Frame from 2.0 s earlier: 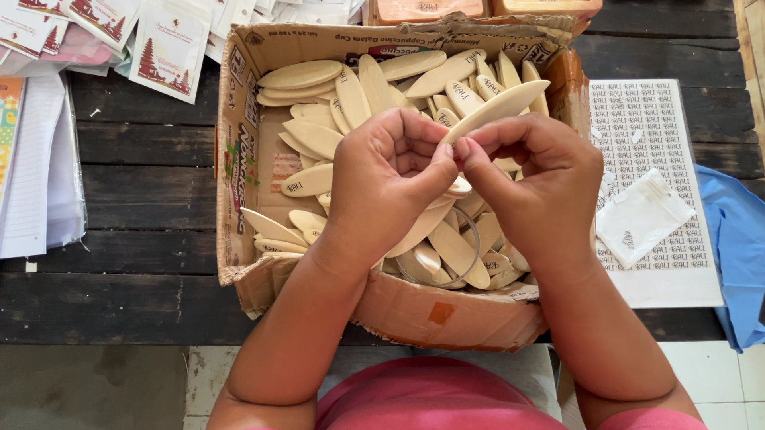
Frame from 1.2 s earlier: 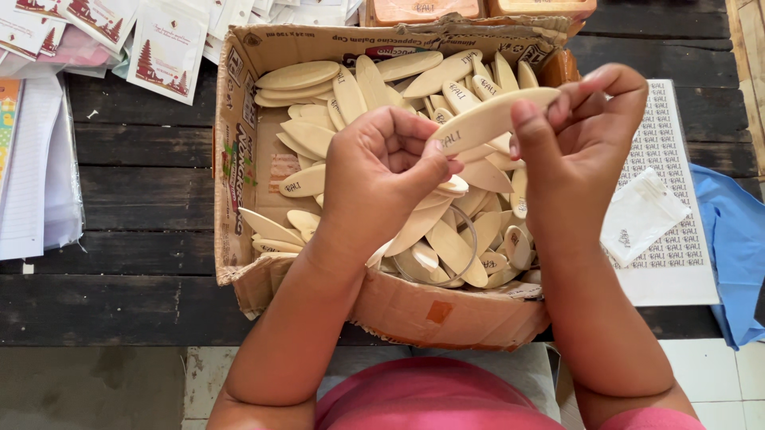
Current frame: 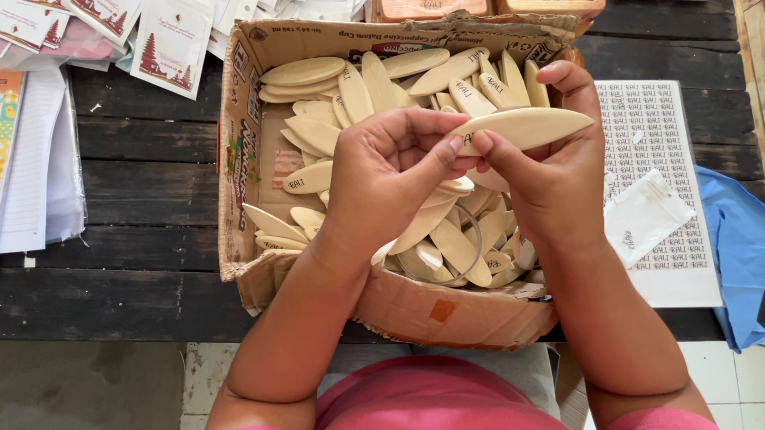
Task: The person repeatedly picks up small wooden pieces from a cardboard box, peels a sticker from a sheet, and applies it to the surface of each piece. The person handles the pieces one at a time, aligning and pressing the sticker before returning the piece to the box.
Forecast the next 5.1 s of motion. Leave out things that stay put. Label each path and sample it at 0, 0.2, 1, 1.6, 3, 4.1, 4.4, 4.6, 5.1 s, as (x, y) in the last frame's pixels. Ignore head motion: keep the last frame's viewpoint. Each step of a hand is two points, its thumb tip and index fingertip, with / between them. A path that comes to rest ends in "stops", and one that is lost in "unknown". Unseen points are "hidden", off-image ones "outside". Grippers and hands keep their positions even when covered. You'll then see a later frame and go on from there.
surfboard-shaped wooden piece: (520, 129) (518, 129) (510, 104) (521, 131) (524, 147) (515, 119) (630, 102) (681, 125) (530, 168)
left hand: (461, 142)/(466, 123) (462, 142)/(467, 123) (457, 135)/(460, 102) (471, 147)/(470, 128) (473, 154)/(473, 139) (426, 104)/(465, 98) (398, 97)/(429, 72) (397, 99)/(416, 68) (407, 100)/(419, 79)
right hand: (477, 135)/(540, 81) (477, 134)/(536, 84) (534, 100)/(538, 81) (487, 136)/(518, 96) (486, 150)/(513, 110) (583, 83)/(522, 73) (719, 49)/(669, 44) (744, 93)/(721, 89) (626, 100)/(629, 60)

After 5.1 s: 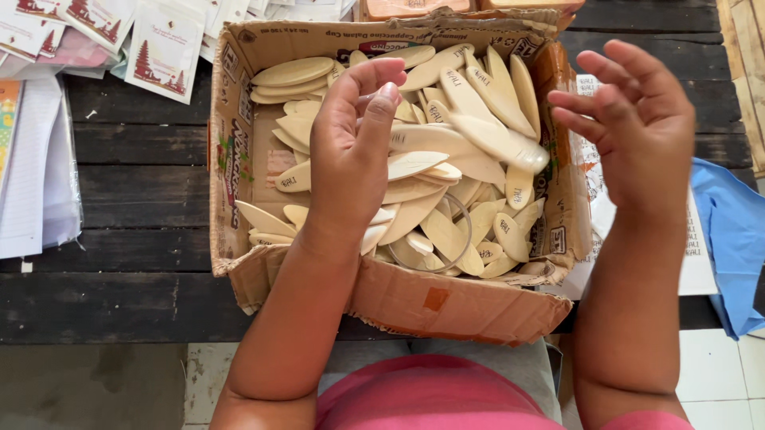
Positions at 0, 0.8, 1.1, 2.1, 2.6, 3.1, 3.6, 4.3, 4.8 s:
surfboard-shaped wooden piece: (500, 142) (485, 206) stops
surfboard-shaped wooden piece: hidden hidden hidden hidden (402, 43) (402, 43) (466, 131) (469, 185) (450, 152)
handful of wooden pieces: hidden (314, 133) (311, 133) (417, 70) (409, 94) stops
left hand: (390, 91)/(401, 71) (312, 159)/(286, 116) (285, 117)/(293, 137) (417, 102)/(363, 56) (423, 204)/(402, 159) (398, 38)/(352, 55) (460, 136)/(455, 142) (445, 164)/(443, 118) (408, 150)/(420, 156)
right hand: (605, 86)/(607, 49) (574, 87)/(573, 75) (575, 86)/(575, 74) (568, 87)/(570, 77) (566, 89)/(566, 79) (568, 87)/(568, 76) (573, 94)/(571, 85) (494, 202)/(473, 187) (651, 93)/(651, 100)

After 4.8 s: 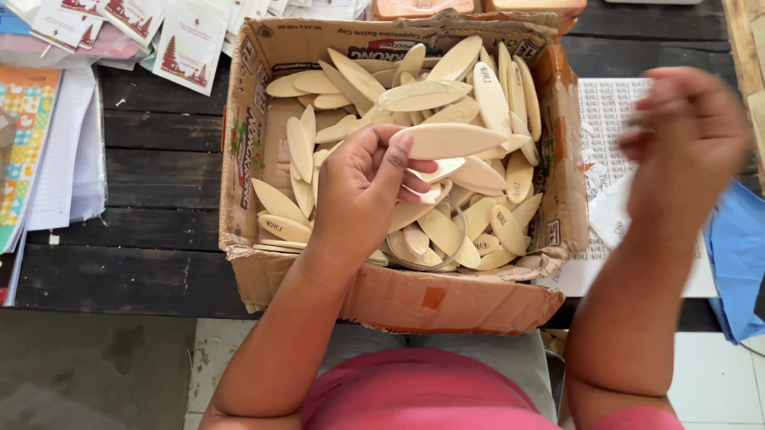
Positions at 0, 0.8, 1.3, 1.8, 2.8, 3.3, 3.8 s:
small clear BALI sticker: hidden (593, 188) (597, 181) (593, 180) (459, 138) (446, 157) (439, 160)
left hand: (408, 138)/(421, 146) (405, 145)/(419, 128) (406, 144)/(420, 127) (408, 143)/(424, 127) (417, 159)/(439, 155) (439, 162)/(439, 157) (439, 162)/(439, 160)
right hand: (645, 93)/(643, 98) (589, 176)/(594, 171) (607, 167)/(605, 172) (589, 165)/(596, 166) (475, 138)/(473, 136) (464, 159)/(459, 161) (462, 165)/(458, 166)

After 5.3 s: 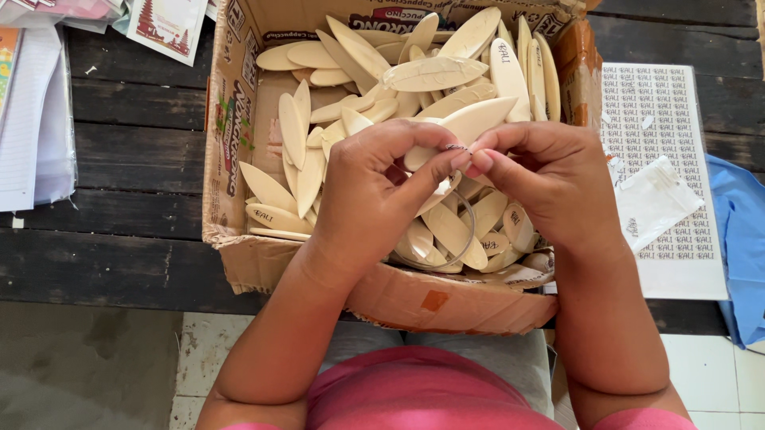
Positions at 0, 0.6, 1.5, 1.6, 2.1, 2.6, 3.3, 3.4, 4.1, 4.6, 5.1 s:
surfboard-shaped wooden piece: (464, 127) (461, 125) (459, 128) (454, 127) (462, 124) (445, 116) (448, 116) (452, 118) (476, 119) stops
small clear BALI sticker: (455, 147) (460, 144) (464, 147) (467, 145) (475, 136) (466, 128) (471, 133) (471, 138) (481, 125) hidden hidden
left hand: (463, 156)/(454, 150) (462, 153)/(455, 146) (466, 157)/(458, 149) (465, 150)/(448, 149) (467, 151)/(469, 138) (446, 132)/(450, 127) (453, 136)/(452, 130) (455, 140)/(455, 130) (468, 151)/(479, 127) (462, 149)/(470, 142) (457, 146)/(458, 79)
right hand: (474, 155)/(472, 155) (477, 154)/(472, 153) (474, 156)/(474, 160) (475, 155)/(477, 160) (477, 151)/(479, 154) (693, 59)/(696, 64) (491, 137)/(491, 122) (478, 148)/(481, 131) (481, 128)/(498, 132) (479, 138)/(491, 121) (502, 123)/(573, 32)

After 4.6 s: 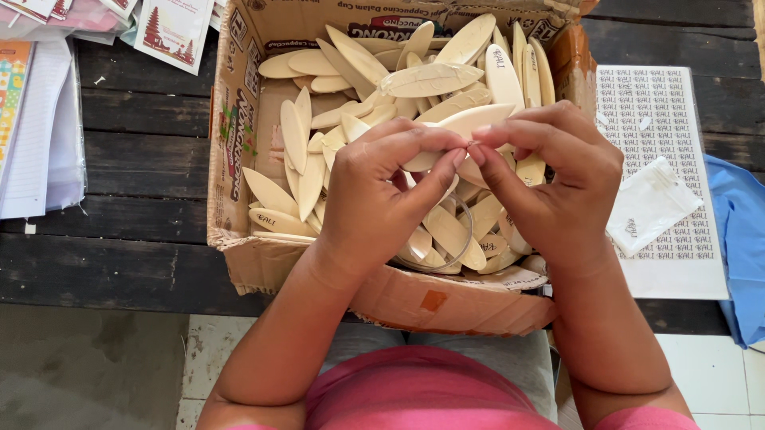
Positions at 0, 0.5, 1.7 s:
surfboard-shaped wooden piece: (463, 127) (467, 127) (478, 98)
left hand: (457, 152)/(464, 146) (452, 149)/(452, 85) (429, 134)/(447, 117)
right hand: (474, 141)/(485, 126) (497, 126)/(564, 38) (455, 128)/(454, 128)

